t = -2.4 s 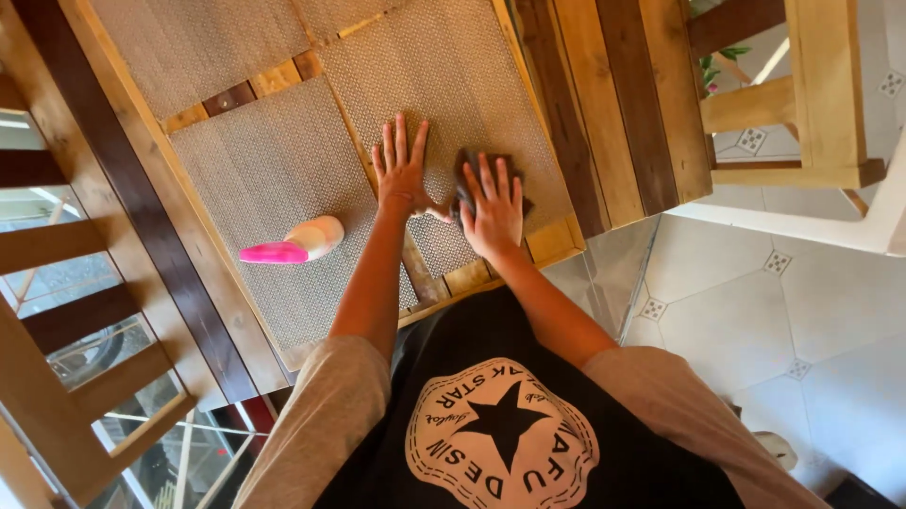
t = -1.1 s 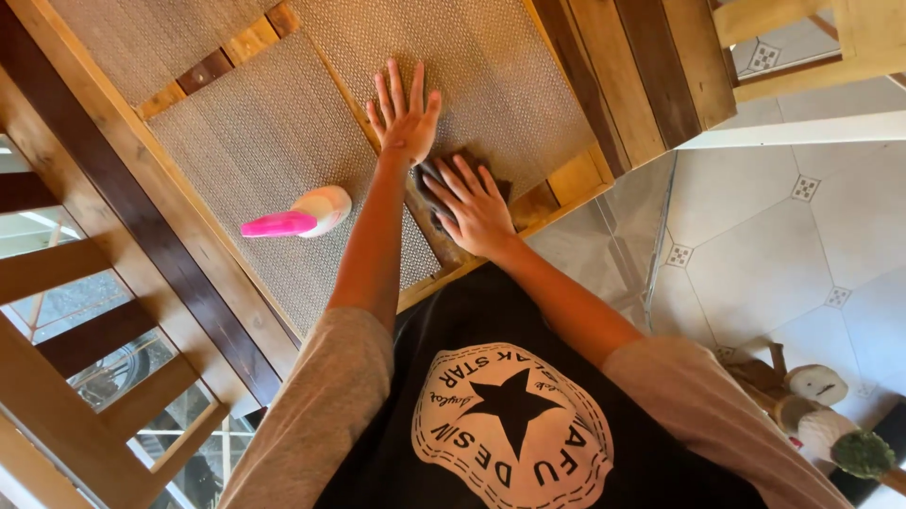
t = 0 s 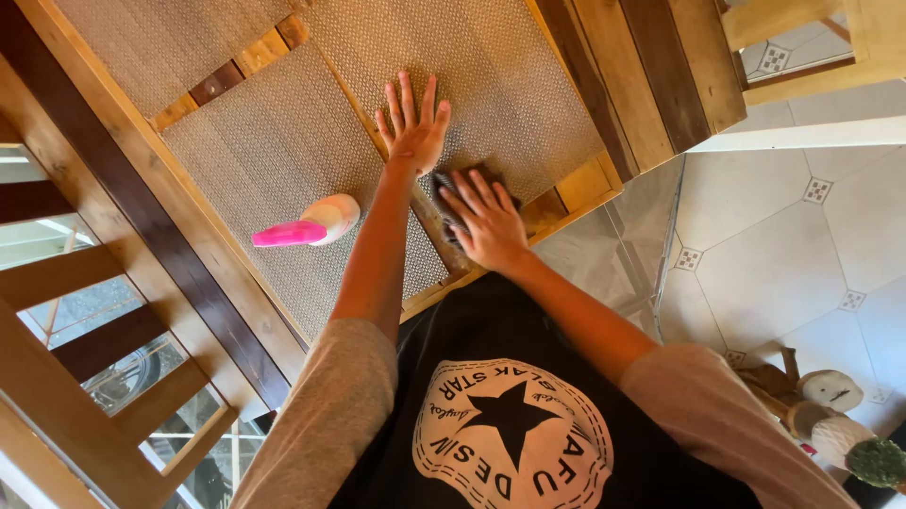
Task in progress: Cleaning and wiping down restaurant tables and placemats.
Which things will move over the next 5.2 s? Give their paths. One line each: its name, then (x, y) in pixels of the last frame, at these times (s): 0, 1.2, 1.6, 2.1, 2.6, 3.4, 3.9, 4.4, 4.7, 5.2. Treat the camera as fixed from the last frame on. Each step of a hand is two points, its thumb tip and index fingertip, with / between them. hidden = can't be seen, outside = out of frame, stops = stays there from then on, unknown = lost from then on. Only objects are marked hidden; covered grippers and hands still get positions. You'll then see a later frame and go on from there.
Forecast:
dark brown cleaning cloth: (470, 206) (496, 147) (532, 121) outside (521, 121) outside (521, 139) (464, 46) (442, 20) (529, 167)
left hand: (449, 107)/(429, 78) (464, 179)/(426, 71) (464, 175)/(422, 68) (465, 176)/(426, 72) (463, 176)/(424, 71) (465, 177)/(425, 75) (467, 175)/(423, 70) (468, 179)/(426, 73) stops
right hand: (453, 228)/(445, 186) (474, 170)/(472, 123) (513, 147)/(513, 96) outside (498, 144)/(493, 95) outside (497, 165)/(490, 117) (439, 64)/(433, 8) (415, 22)/outside (507, 191)/(501, 140)

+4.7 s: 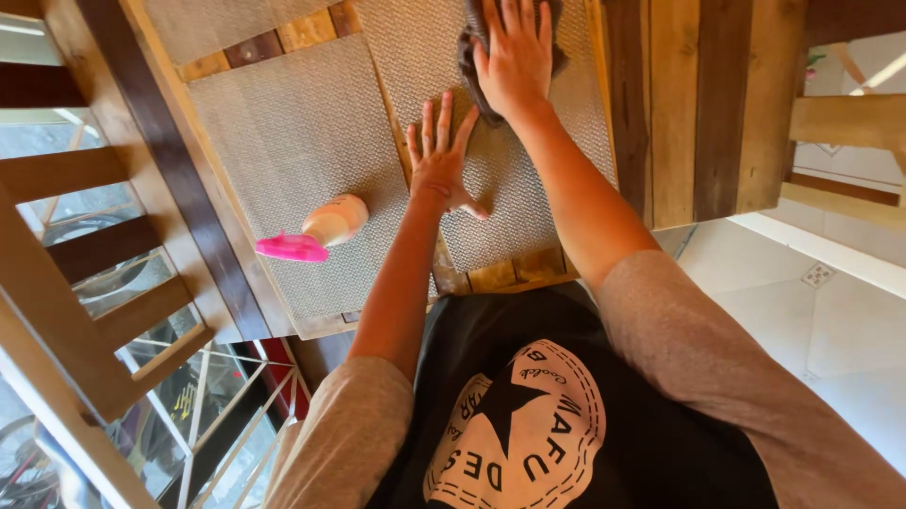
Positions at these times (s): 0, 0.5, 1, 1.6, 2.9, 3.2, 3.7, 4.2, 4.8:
dark brown cleaning cloth: (507, 49) (546, 228) (514, 73) (541, 186) (547, 228) (519, 162) (519, 136) (549, 273) (512, 124)
woven beige placemat: (488, 120) (488, 120) (488, 120) (488, 120) (488, 120) (488, 120) (488, 120) (488, 120) (589, 148)
left hand: (484, 224)/(474, 107) (488, 226)/(474, 103) (488, 233)/(468, 114) (490, 233)/(468, 114) (584, 232)/(562, 199) (558, 162)/(531, 124) (560, 141)/(540, 100) (583, 287)/(577, 251) (549, 121)/(533, 82)
right hand: (478, 44)/outside (518, 241)/(528, 194) (487, 78)/(491, 20) (513, 191)/(530, 146) (617, 214)/(616, 174) (623, 222)/(620, 182) (624, 218)/(621, 176) (619, 223)/(617, 181) (623, 212)/(626, 169)

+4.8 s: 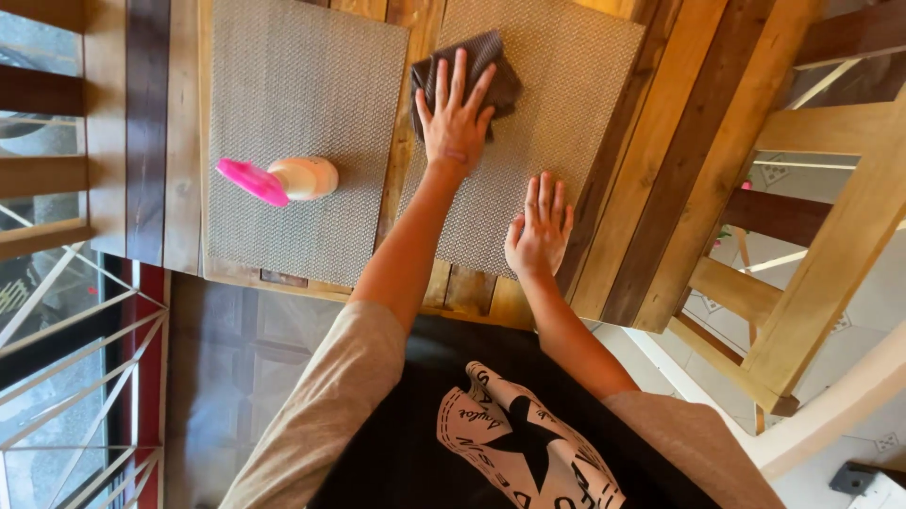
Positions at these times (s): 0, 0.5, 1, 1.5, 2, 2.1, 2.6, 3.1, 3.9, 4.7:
dark brown cleaning cloth: (463, 85) (456, 132) (441, 156) (440, 159) (438, 158) (437, 156) (439, 160) (439, 160) (439, 160) (407, 172)
woven beige placemat: (515, 141) (508, 138) (490, 155) (485, 157) (485, 157) (485, 157) (485, 157) (485, 157) (485, 157) (456, 159)
left hand: (493, 106)/(493, 63) (483, 164)/(484, 123) (467, 183)/(470, 145) (453, 185)/(406, 132) (448, 177)/(401, 131) (445, 179)/(404, 132) (438, 188)/(408, 140) (443, 192)/(415, 144) (438, 191)/(409, 145) (396, 186)/(387, 154)
right hand: (522, 216)/(537, 177) (516, 212)/(530, 172) (505, 224)/(516, 187) (503, 227)/(516, 191) (503, 226)/(515, 191) (505, 221)/(512, 191) (510, 17)/outside unknown

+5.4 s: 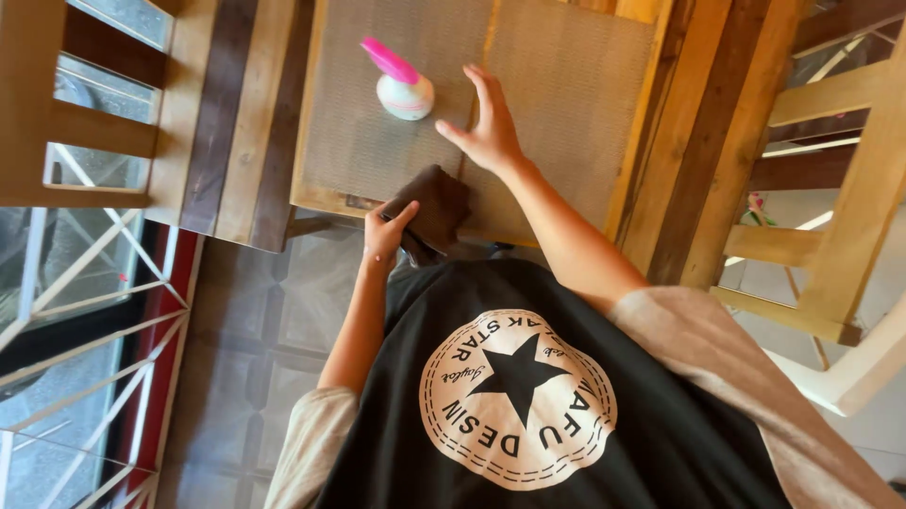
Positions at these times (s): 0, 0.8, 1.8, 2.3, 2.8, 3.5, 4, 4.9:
dark brown cleaning cloth: (429, 211) (396, 190) (411, 178) (412, 184) (429, 195) (381, 127) (386, 47) (462, 137)
white spray bottle with pink trigger: (401, 85) (486, 154) (430, 260) (430, 275) (441, 277) (456, 89) outside outside
left hand: (415, 203)/(414, 198) (381, 162)/(393, 160) (397, 153)/(421, 163) (399, 155)/(423, 164) (420, 164)/(441, 176) (377, 97)/(395, 111) (378, 18)/(398, 39) (436, 77)/(469, 60)
right hand: (442, 123)/(472, 66) (483, 158)/(483, 117) (417, 238)/(429, 239) (418, 261)/(426, 260) (429, 262)/(444, 260) (440, 68)/(475, 50) (476, 26)/(530, 25) (476, 152)/(480, 130)

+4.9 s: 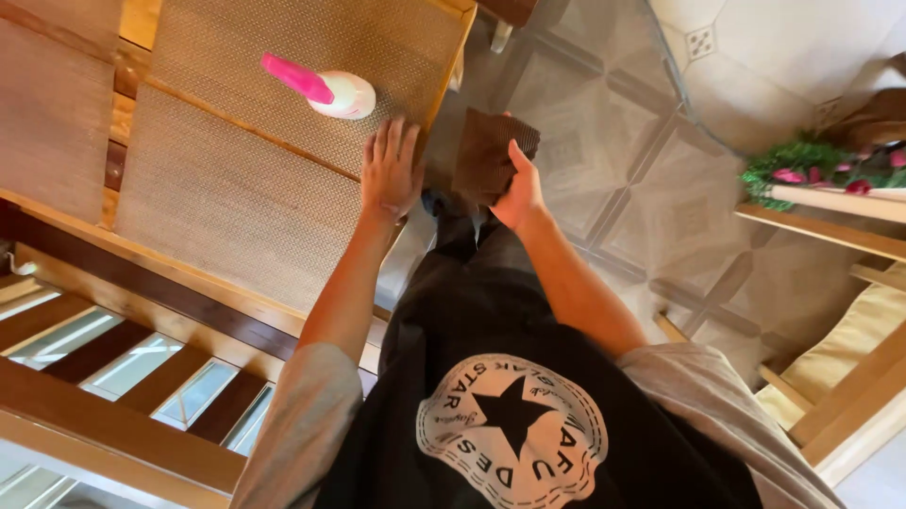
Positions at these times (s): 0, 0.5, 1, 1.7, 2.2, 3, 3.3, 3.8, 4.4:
dark brown cleaning cloth: (493, 156) (447, 110) (461, 33) (437, 143) (447, 44) (426, 214) (413, 235) (438, 101) (413, 270)
left hand: (421, 167)/(411, 128) (422, 147)/(419, 109) (422, 139)/(420, 105) (420, 122)/(421, 97) (418, 121)/(415, 94) (422, 130)/(427, 119) (318, 134)/(347, 130) (354, 215)/(325, 192) (363, 264)/(345, 245)
right hand: (510, 141)/(484, 129) (446, 116)/(424, 112) (468, 34)/(446, 32) (432, 148)/(438, 124) (445, 52)/(431, 49) (411, 236)/(430, 202) (397, 252)/(419, 219) (428, 112)/(448, 87) (408, 256)/(408, 266)

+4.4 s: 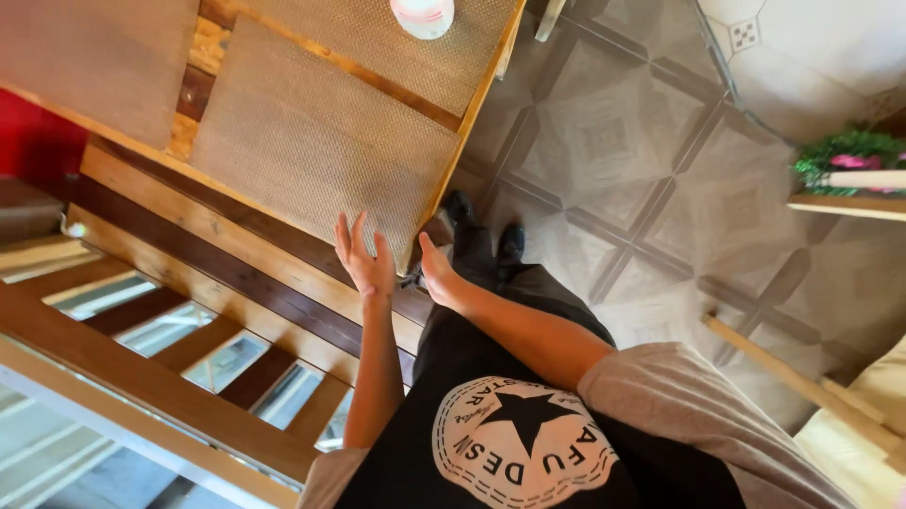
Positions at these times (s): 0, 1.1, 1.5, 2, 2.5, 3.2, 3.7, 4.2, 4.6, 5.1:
dark brown cleaning cloth: (428, 247) (288, 285) (272, 295) (315, 275) (341, 258) (305, 224) (248, 211) (292, 245) (266, 213) (196, 150)
left hand: (378, 234)/(362, 212) (260, 307)/(279, 270) (232, 309)/(246, 279) (317, 272)/(310, 261) (356, 242)/(341, 245) (306, 220)/(317, 222) (249, 206)/(235, 207) (297, 233)/(269, 229) (263, 201)/(259, 193) (191, 142)/(193, 136)
right hand: (425, 232)/(423, 242) (303, 262)/(283, 267) (287, 296)/(298, 269) (310, 189)/(281, 155) (302, 168)/(272, 138) (295, 160)/(272, 121) (298, 171)/(275, 132) (292, 175)/(264, 128) (293, 172)/(257, 120) (218, 136)/(196, 100)

